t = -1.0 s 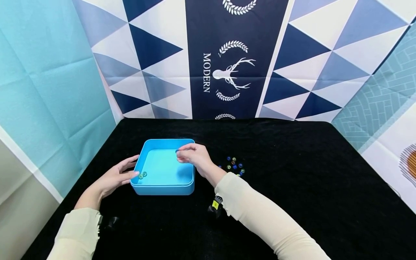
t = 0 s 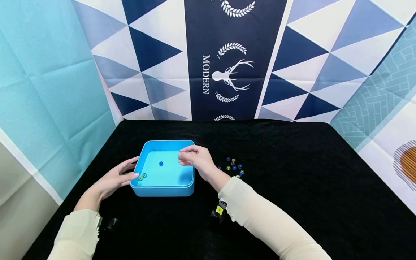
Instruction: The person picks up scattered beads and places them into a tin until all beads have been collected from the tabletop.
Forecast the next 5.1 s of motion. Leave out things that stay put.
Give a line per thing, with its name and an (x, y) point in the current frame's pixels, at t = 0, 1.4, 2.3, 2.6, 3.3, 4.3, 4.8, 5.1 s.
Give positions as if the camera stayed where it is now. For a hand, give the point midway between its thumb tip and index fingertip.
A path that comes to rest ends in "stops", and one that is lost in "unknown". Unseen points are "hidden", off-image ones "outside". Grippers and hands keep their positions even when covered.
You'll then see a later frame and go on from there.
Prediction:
right hand: (185, 153) (213, 170) (233, 174) (241, 173) (256, 164) (252, 162) (248, 165) (247, 165)

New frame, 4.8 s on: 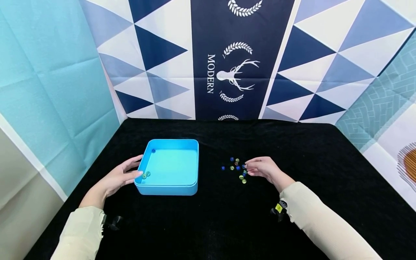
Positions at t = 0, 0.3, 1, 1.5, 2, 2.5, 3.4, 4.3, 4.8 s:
blue glass bead: (244, 167) (244, 167) (245, 161) (243, 155) (238, 152) (230, 150) (209, 149) (188, 152) (166, 156)
right hand: (253, 165) (251, 166) (251, 161) (249, 154) (245, 150) (236, 150) (212, 148) (191, 150) (189, 152)

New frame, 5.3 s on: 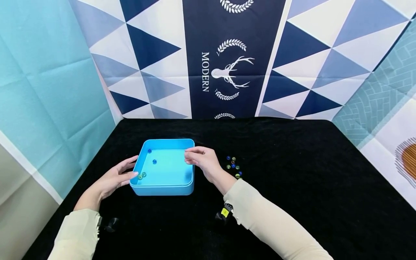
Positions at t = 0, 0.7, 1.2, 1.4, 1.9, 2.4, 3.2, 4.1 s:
right hand: (191, 152) (208, 152) (220, 151) (225, 150) (239, 149) (244, 153) (241, 159) (241, 155)

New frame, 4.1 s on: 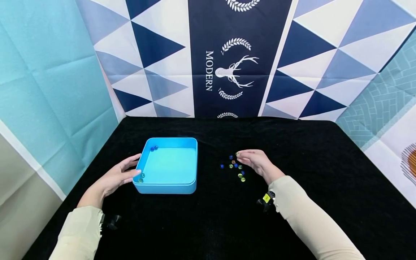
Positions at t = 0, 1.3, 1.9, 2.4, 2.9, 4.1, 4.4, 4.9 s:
yellow-green glass bead: (238, 154) (216, 149) (202, 149) (189, 148) (176, 146) (154, 157) stops
right hand: (244, 155) (223, 150) (208, 149) (195, 147) (181, 147) (187, 156) (200, 160) (222, 165)

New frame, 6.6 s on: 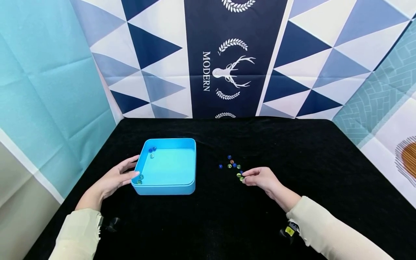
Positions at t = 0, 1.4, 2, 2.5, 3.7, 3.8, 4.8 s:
yellow-green glass bead: (242, 179) (232, 165) (222, 160) (213, 156) (186, 154) (183, 154) (169, 154)
right hand: (250, 178) (239, 166) (230, 161) (221, 156) (193, 153) (190, 153) (175, 151)

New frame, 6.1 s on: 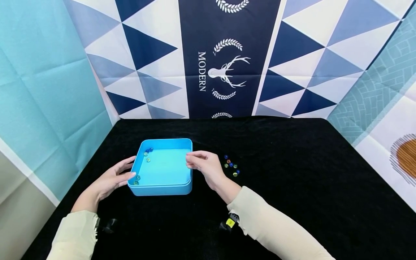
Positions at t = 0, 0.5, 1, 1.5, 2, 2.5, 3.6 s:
blue glass bead: (238, 171) (238, 171) (238, 171) (238, 171) (238, 171) (238, 171) (233, 156)
right hand: (193, 156) (207, 161) (225, 163) (240, 164) (247, 169) (244, 172) (241, 156)

